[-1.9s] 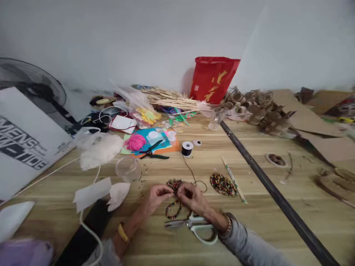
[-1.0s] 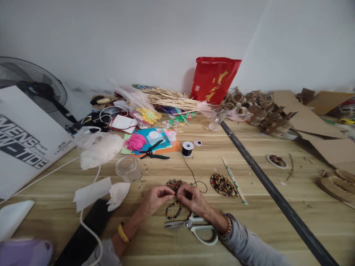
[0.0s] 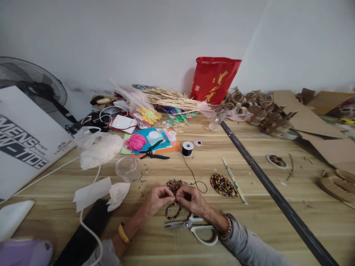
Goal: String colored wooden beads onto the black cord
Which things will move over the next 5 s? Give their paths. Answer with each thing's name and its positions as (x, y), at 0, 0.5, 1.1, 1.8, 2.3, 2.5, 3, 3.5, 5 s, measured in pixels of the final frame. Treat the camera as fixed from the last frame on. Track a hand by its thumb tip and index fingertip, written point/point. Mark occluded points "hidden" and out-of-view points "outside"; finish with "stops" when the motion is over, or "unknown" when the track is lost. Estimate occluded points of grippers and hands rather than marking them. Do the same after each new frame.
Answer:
left hand: (175, 199)/(172, 199) (175, 198)/(173, 200) (174, 197)/(173, 199) (166, 189)/(166, 191) (166, 194)/(169, 195) (166, 194)/(170, 195) (168, 195)/(171, 197) (170, 193)/(172, 194) (172, 196)/(173, 196)
right hand: (175, 199)/(178, 201) (174, 199)/(176, 201) (175, 199)/(177, 198) (177, 194)/(178, 197) (177, 191)/(179, 193) (177, 191)/(179, 193) (178, 190)/(179, 192) (178, 192)/(179, 195) (177, 196)/(177, 198)

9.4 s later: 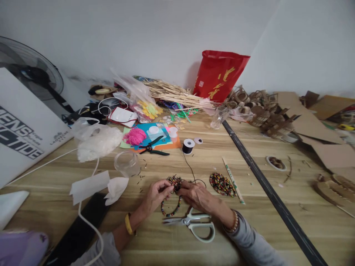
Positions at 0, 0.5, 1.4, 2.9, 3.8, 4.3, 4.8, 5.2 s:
left hand: (175, 188)/(171, 192) (175, 188)/(171, 193) (181, 196)/(179, 203) (180, 198)/(177, 204) (178, 195)/(173, 199) (180, 195)/(173, 200) (180, 194)/(176, 200) (178, 192)/(176, 198)

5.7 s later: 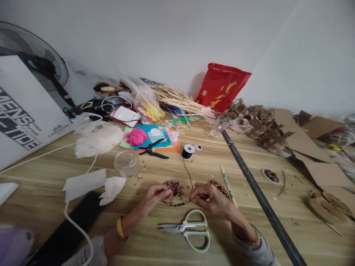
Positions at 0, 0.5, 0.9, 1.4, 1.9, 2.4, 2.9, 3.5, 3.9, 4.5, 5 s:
black cord strung with colored beads: (176, 205) (183, 203) (185, 201) (184, 202) (176, 219) (176, 220) (176, 220) (175, 219) (169, 207) (170, 211) (170, 213)
left hand: (173, 191)/(171, 198) (165, 184)/(165, 190) (163, 184)/(165, 184) (164, 184)/(164, 193) (179, 207)/(177, 218) (182, 210)/(177, 225) (179, 211)/(180, 218) (179, 213)/(179, 219) (175, 201)/(172, 208) (178, 203)/(173, 210) (179, 204)/(175, 210)
right hand: (192, 200)/(190, 204) (201, 202)/(203, 206) (202, 203)/(204, 207) (202, 206)/(204, 211) (184, 218)/(182, 218) (180, 213)/(181, 214) (178, 211)/(181, 215) (181, 209)/(182, 213) (193, 194)/(193, 198) (194, 198)/(189, 194) (177, 202)/(175, 203)

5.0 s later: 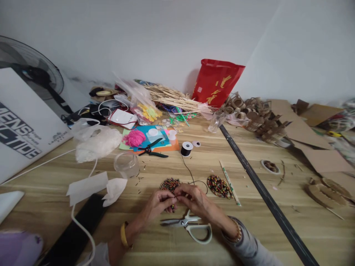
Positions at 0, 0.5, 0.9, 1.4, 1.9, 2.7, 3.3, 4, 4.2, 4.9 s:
black cord strung with colored beads: (171, 208) (172, 210) (173, 209) (175, 208) (178, 208) (181, 210) (182, 212) (177, 207) stops
left hand: (179, 199)/(176, 206) (181, 202)/(177, 209) (181, 201)/(179, 205) (180, 199)/(178, 203) (186, 203)/(181, 204) (187, 199)/(182, 203) (186, 203)/(182, 201) (183, 196)/(179, 195) (182, 195)/(178, 195) (180, 195)/(178, 196)
right hand: (178, 198)/(175, 200) (179, 200)/(177, 207) (182, 198)/(180, 205) (185, 196)/(182, 201) (185, 197)/(186, 203) (187, 195)/(185, 198) (185, 196)/(184, 202) (184, 195)/(184, 199) (181, 193)/(179, 193) (179, 192)/(180, 194)

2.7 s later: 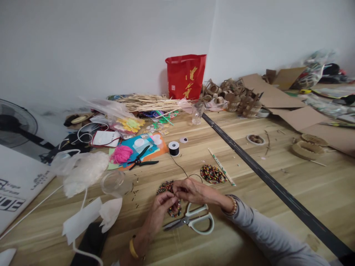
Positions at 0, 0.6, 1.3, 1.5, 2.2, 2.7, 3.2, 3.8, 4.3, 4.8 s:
left hand: (178, 199)/(176, 204) (179, 203)/(177, 202) (175, 197)/(173, 198) (174, 197)/(172, 197) (173, 197)/(172, 199) (172, 196)/(171, 200) (174, 198)/(172, 202) (171, 195)/(170, 200) (172, 197)/(170, 202) (174, 199)/(171, 202)
right hand: (178, 195)/(177, 198) (175, 197)/(175, 203) (176, 196)/(177, 199) (173, 195)/(172, 196) (169, 194)/(173, 196) (170, 196)/(171, 193) (169, 195)/(172, 196) (171, 190)/(174, 188) (168, 195)/(172, 197) (170, 195)/(173, 198)

